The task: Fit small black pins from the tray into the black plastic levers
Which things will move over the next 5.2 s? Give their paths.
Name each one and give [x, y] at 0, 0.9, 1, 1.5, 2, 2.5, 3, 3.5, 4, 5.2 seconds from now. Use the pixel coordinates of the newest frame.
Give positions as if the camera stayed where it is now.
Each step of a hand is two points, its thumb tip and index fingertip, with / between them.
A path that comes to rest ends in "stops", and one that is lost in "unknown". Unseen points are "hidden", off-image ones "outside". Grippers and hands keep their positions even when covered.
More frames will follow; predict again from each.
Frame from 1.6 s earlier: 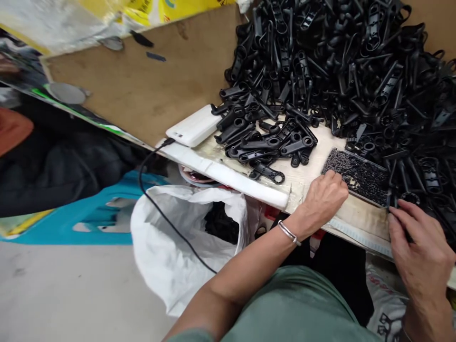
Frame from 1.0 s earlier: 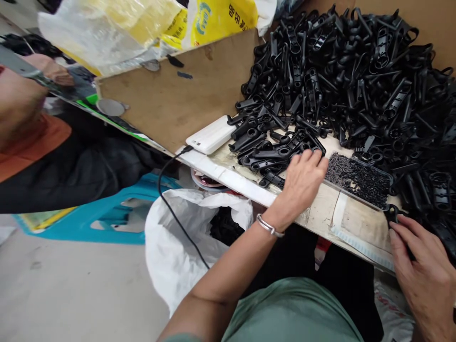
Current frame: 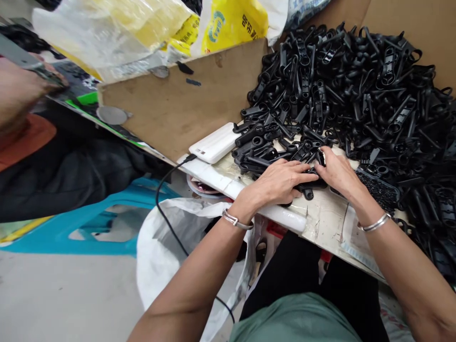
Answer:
black plastic lever: hidden hidden hidden hidden hidden [308, 152] [296, 145] [285, 186] [270, 196] [277, 218]
black plastic lever: [321, 160] [326, 212] [330, 211] [331, 213] [331, 212] [331, 212] [331, 214] [328, 217] stops
left hand: [299, 192]/[318, 178] [304, 131]/[312, 137] [307, 131]/[309, 136] [295, 139]/[301, 143] unknown
right hand: [318, 165]/[319, 153] [330, 213]/[333, 198] [330, 216]/[332, 200] [334, 220]/[332, 202] [333, 220]/[333, 203] [335, 218]/[333, 204] [333, 218]/[332, 203] [340, 200]/[338, 189] [306, 134]/[306, 126] [323, 177]/[325, 165]

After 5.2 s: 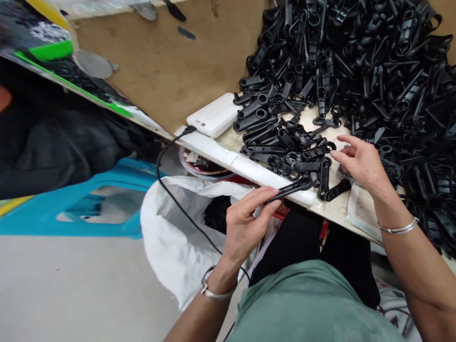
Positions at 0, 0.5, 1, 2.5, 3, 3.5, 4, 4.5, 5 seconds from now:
black plastic lever: [289, 190] [294, 199] [337, 220] [371, 222] [378, 225] [374, 222] [365, 212] stops
left hand: [277, 199]/[281, 194] [284, 207]/[288, 203] [326, 232]/[330, 226] [349, 210]/[346, 205] [371, 235]/[378, 229] [367, 229]/[374, 226] [357, 216]/[358, 211] [353, 215]/[356, 212] [357, 196]/[351, 200]
right hand: [332, 153]/[333, 142] [323, 168]/[315, 166] [351, 229]/[345, 207] [389, 229]/[384, 210] [393, 233]/[382, 212] [389, 229]/[379, 212] [380, 220]/[377, 207] [381, 223]/[373, 216] [391, 196]/[380, 192]

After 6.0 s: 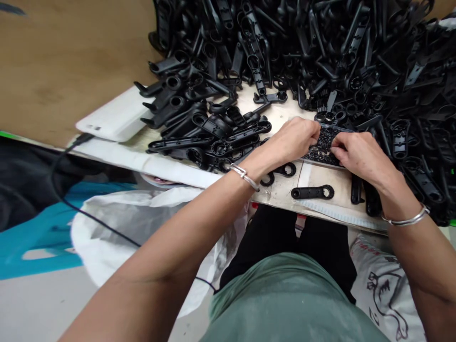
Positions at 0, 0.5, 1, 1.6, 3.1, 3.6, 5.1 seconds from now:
small black pin: hidden [333, 160] [333, 180] [328, 183] [339, 195] [333, 197] [338, 198]
small metal spring: hidden [318, 158] [327, 179] [325, 183] [334, 195] [330, 197] hidden
left hand: [310, 140]/[314, 146] [316, 157]/[315, 151] [329, 177]/[325, 167] [324, 188]/[327, 180] [339, 198]/[324, 180] [334, 200]/[324, 181] [306, 199]/[314, 191]
right hand: [336, 148]/[331, 154] [332, 162]/[335, 157] [332, 180]/[333, 178] [328, 185]/[334, 184] [339, 200]/[340, 191] [333, 201]/[336, 193] [339, 200]/[338, 199]

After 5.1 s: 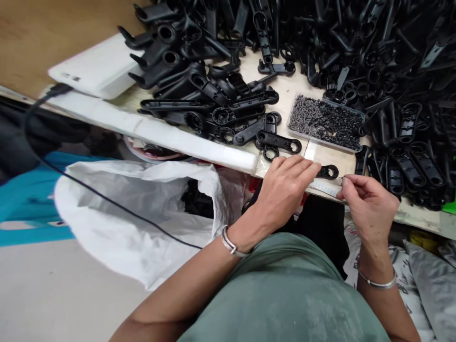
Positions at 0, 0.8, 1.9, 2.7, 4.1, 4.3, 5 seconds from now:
black plastic lever: [321, 172] [320, 172] [321, 170] [320, 172] [326, 176] [327, 178] [330, 179]
small black pin: [341, 179] [328, 173] hidden hidden hidden hidden hidden
left hand: [311, 176]/[320, 169] [311, 174]/[318, 174] [307, 173]/[321, 170] [313, 178]/[322, 177] [314, 189]/[328, 186] [317, 194]/[330, 192] [320, 194]/[330, 196]
right hand: [343, 180]/[341, 179] [328, 176]/[325, 179] [331, 174]/[329, 179] [336, 177]/[334, 186] [331, 176]/[342, 164] [334, 178]/[343, 166] [339, 180]/[341, 171]

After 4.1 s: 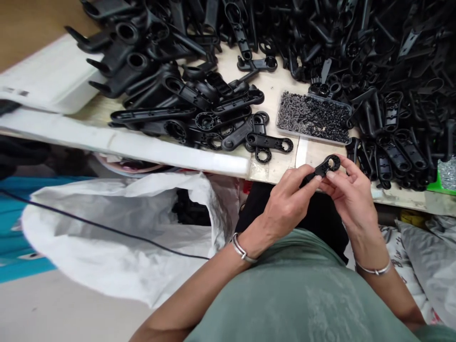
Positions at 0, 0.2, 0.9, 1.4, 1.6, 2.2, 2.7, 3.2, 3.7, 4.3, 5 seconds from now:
black plastic lever: [320, 171] [321, 173] [324, 174] [323, 177] [323, 173] [389, 159] [362, 164] hidden hidden hidden hidden
black plastic lever: [269, 143] [269, 143] [269, 143] [269, 143] [269, 143] [269, 143] [274, 141] [303, 146] [317, 155] [319, 167] [302, 163]
left hand: [310, 185]/[323, 181] [313, 190]/[326, 187] [316, 190]/[325, 190] [320, 192]/[330, 190] [321, 192]/[330, 188] [274, 156]/[279, 154] [274, 142]/[279, 152] [302, 148]/[302, 147] [317, 162]/[317, 157] [317, 170]/[321, 161] [302, 161]/[299, 160]
right hand: [325, 171]/[334, 158] [328, 172]/[335, 160] [332, 174]/[334, 164] [330, 172]/[331, 161] [328, 168]/[327, 154] [391, 154]/[384, 134] [359, 162]/[354, 152] [318, 153]/[319, 138] [318, 158]/[317, 146] [321, 170]/[313, 156] [334, 148]/[328, 144]

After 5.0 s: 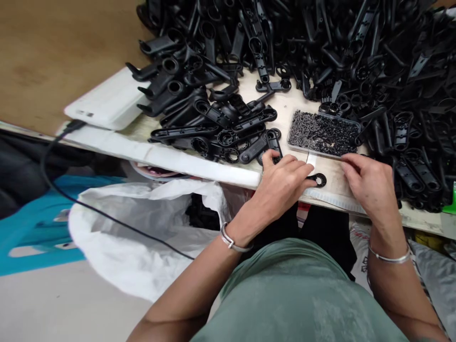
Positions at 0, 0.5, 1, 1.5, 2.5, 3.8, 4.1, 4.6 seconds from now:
small black pin: hidden hidden hidden [337, 133] [326, 140] [340, 148] [326, 167] [328, 172]
small metal spring: hidden hidden hidden hidden hidden [312, 162] [319, 167] [322, 171]
left hand: [311, 177]/[308, 176] [310, 133]/[311, 148] [322, 127]/[326, 139] [322, 133]/[325, 144] [315, 133]/[317, 138] [311, 169]/[312, 157] [316, 171]/[315, 158] [318, 174]/[318, 163]
right hand: [343, 165]/[336, 160] [332, 146]/[332, 149] [345, 141]/[338, 143] [336, 131]/[332, 141] [324, 138]/[324, 141] [340, 148]/[337, 150] [324, 170]/[326, 163] [328, 175]/[328, 170]

